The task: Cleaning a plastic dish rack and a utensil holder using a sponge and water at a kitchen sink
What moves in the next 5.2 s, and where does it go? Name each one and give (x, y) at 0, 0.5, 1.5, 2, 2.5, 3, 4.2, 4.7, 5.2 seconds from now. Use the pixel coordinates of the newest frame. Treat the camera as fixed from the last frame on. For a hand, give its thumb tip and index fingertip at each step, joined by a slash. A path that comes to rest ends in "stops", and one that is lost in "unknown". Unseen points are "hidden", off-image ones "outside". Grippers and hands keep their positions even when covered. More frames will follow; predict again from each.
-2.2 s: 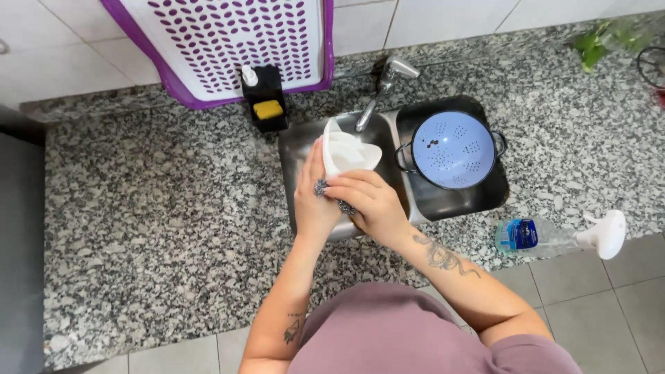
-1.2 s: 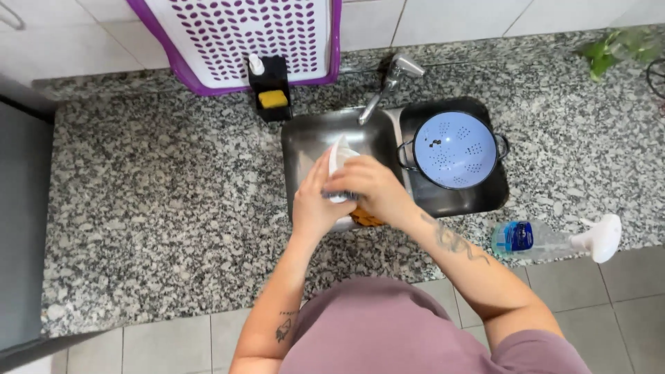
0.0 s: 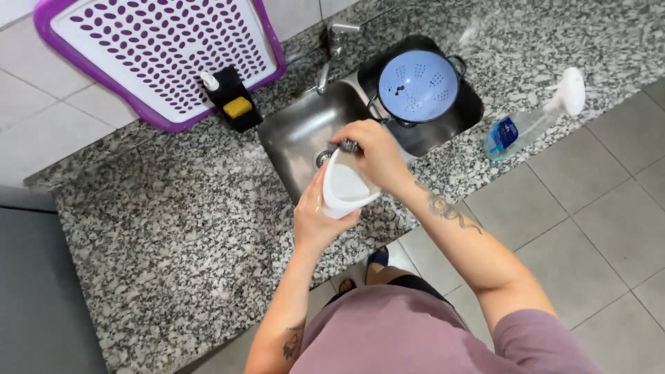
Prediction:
white plastic utensil holder: (347, 187) (354, 158) (336, 129) (338, 120) (335, 127) (331, 135) (322, 133) (333, 141) (326, 142)
steel wool scrubber: (350, 146) (351, 129) (356, 105) (346, 134) (343, 119) (333, 125) (325, 148) (326, 142) (326, 130)
left hand: (357, 212)/(324, 165) (371, 175)/(333, 139) (330, 134)/(307, 134) (325, 129)/(301, 131) (335, 134)/(322, 140) (305, 137)/(315, 151) (289, 131)/(305, 146) (298, 132)/(314, 148) (284, 133)/(306, 147)
right hand: (361, 148)/(336, 144) (363, 128)/(340, 122) (363, 105)/(354, 100) (358, 135)/(344, 139) (348, 114)/(345, 111) (333, 121)/(327, 115) (340, 134)/(322, 144) (331, 131)/(320, 141) (334, 123)/(322, 131)

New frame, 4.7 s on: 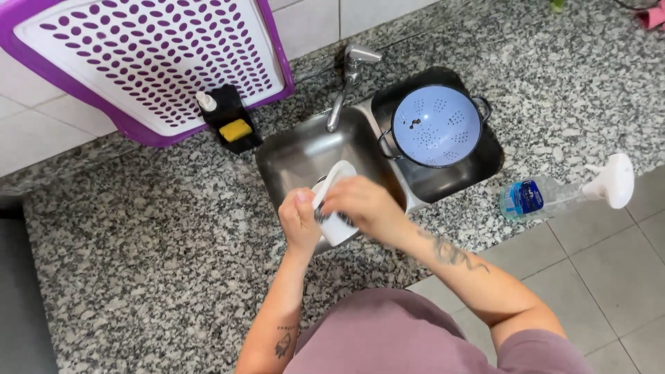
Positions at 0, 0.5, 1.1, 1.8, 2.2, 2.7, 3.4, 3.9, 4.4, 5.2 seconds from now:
white plastic utensil holder: (337, 203) (329, 200) (334, 209) (322, 206) (310, 203) (319, 204) (338, 221) (333, 213) stops
steel wool scrubber: (328, 213) (330, 200) (352, 187) (347, 203) (354, 212) (361, 184) (353, 201) (347, 186) (340, 189) (343, 181)
left hand: (297, 192)/(314, 206) (281, 189)/(306, 202) (308, 190)/(305, 205) (286, 188)/(289, 197) (256, 188)/(268, 205) (267, 186)/(271, 212) (317, 198)/(313, 221) (293, 188)/(299, 219) (312, 185)/(318, 214) (293, 193)/(307, 218)
right hand: (335, 200)/(322, 211) (340, 193)/(326, 201) (353, 174)/(344, 176) (349, 189)/(337, 193) (367, 209)/(357, 210) (369, 175)/(359, 174) (352, 189)/(350, 188) (347, 170)/(342, 178) (338, 179)/(336, 169) (338, 163)/(328, 160)

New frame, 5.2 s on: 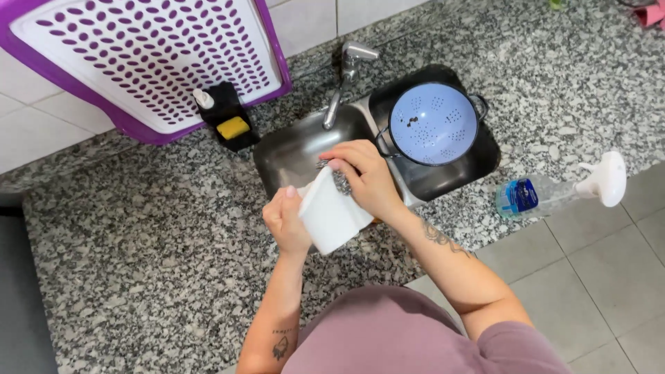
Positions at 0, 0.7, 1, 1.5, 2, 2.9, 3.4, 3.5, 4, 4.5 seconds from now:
white plastic utensil holder: (332, 211) (330, 197) (331, 184) (337, 175) (335, 173) (317, 177) (330, 185) (326, 186) (327, 191) (339, 143)
steel wool scrubber: (339, 178) (337, 186) (367, 137) (340, 175) (376, 147) (360, 170) (372, 174) (378, 180) (372, 178) (384, 153)
left hand: (289, 190)/(303, 215) (328, 172)/(317, 181) (323, 165)/(297, 187) (317, 170)/(309, 197) (350, 188)/(327, 189) (346, 196)/(330, 208) (356, 211)/(337, 217) (355, 215)/(334, 219) (362, 224)/(340, 223) (303, 181)/(281, 181)
right hand: (333, 160)/(323, 157) (322, 162)/(339, 165) (375, 132)/(371, 129) (342, 191)/(329, 189) (385, 135)/(382, 125) (364, 154)/(355, 152) (371, 167)/(371, 161) (370, 175)/(370, 160) (366, 172)/(365, 163) (380, 148)/(387, 135)

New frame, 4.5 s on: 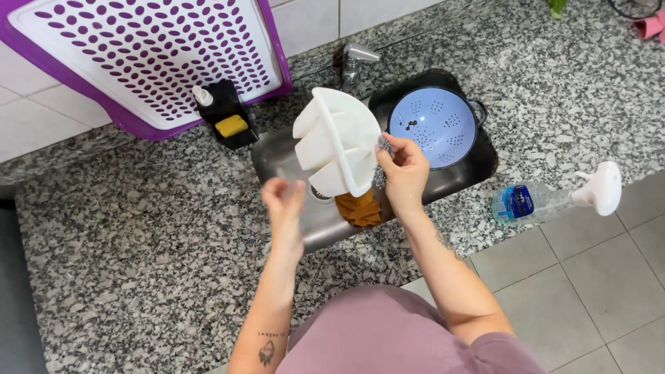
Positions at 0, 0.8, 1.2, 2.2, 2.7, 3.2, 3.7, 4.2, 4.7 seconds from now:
white plastic utensil holder: (338, 142) (304, 142) (300, 148) (303, 145) (333, 146) (331, 146) (311, 147) (315, 147) (316, 140)
steel wool scrubber: (382, 154) (333, 192) (327, 192) (359, 196) hidden hidden hidden hidden hidden
left hand: (300, 179)/(278, 178) (279, 165)/(307, 161) (274, 167)/(303, 160) (271, 176)/(311, 145) (293, 168)/(321, 159) (284, 157)/(307, 158) (267, 158)/(297, 156) (277, 167)/(300, 160) (277, 158)/(289, 156)
right hand: (378, 149)/(385, 136) (343, 180)/(341, 173) (329, 185)/(327, 183) (364, 201)/(364, 201) (345, 198)/(345, 200) (336, 198)/(332, 200) (320, 203)/(308, 194) (304, 226)/(302, 208) (320, 205)/(317, 199)

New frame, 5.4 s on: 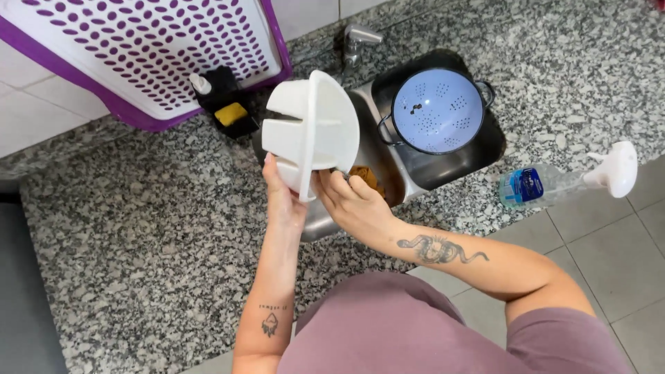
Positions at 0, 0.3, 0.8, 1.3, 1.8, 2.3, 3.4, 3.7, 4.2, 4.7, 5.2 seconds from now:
white plastic utensil holder: (311, 133) (316, 134) (321, 135) (306, 143) (330, 166) (323, 169) (332, 178) (310, 160) (303, 145) (290, 144) (313, 159)
steel wool scrubber: hidden hidden hidden (331, 180) hidden hidden hidden hidden hidden (354, 170) (316, 186)
left hand: (267, 152)/(291, 153) (271, 150)/(292, 156) (283, 157)/(297, 151) (263, 161)/(284, 165) (297, 168)/(308, 165) (281, 168)/(300, 165) (292, 169)/(316, 168) (233, 159)/(291, 137) (260, 169)/(307, 130) (246, 168)/(291, 138) (264, 168)/(315, 149)
right hand: (334, 191)/(326, 187) (337, 191)/(324, 182) (297, 199)/(291, 166) (344, 197)/(334, 189) (358, 195)/(345, 184) (358, 195)/(339, 188) (373, 155)/(367, 162) (351, 162)/(351, 163) (322, 192)/(323, 184) (358, 171)/(343, 162) (309, 233)/(313, 172)

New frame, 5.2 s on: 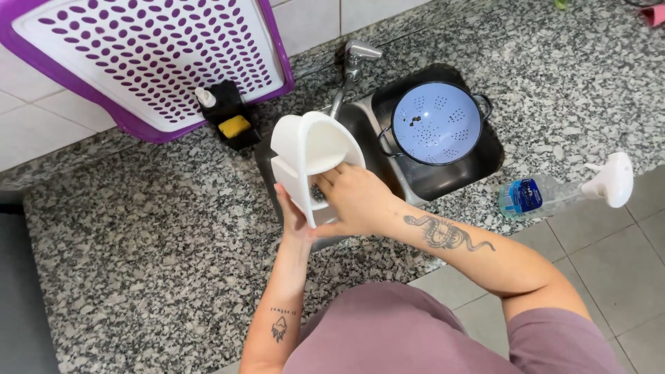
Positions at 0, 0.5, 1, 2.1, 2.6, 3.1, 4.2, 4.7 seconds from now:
white plastic utensil holder: (315, 166) (316, 159) (313, 174) (338, 147) (342, 135) (332, 151) (331, 132) (328, 159)
steel wool scrubber: (318, 192) (322, 170) hidden hidden hidden hidden hidden hidden
chrome faucet handle: (364, 50) (364, 50) (364, 50) (351, 34) (357, 41) (364, 43) stops
left hand: (267, 175)/(317, 156) (284, 177)/(336, 161) (284, 192)/(316, 158) (341, 148)/(317, 129) (352, 143)/(325, 118) (331, 140)/(307, 138) (349, 140)/(345, 118) (333, 127)/(329, 116)
right hand: (311, 239)/(315, 179) (337, 163)/(336, 166) (335, 174)/(338, 180) (350, 54)/(360, 25) (345, 49)/(355, 39) (365, 57)/(367, 45) (353, 115)/(348, 119) (339, 129)/(334, 132)

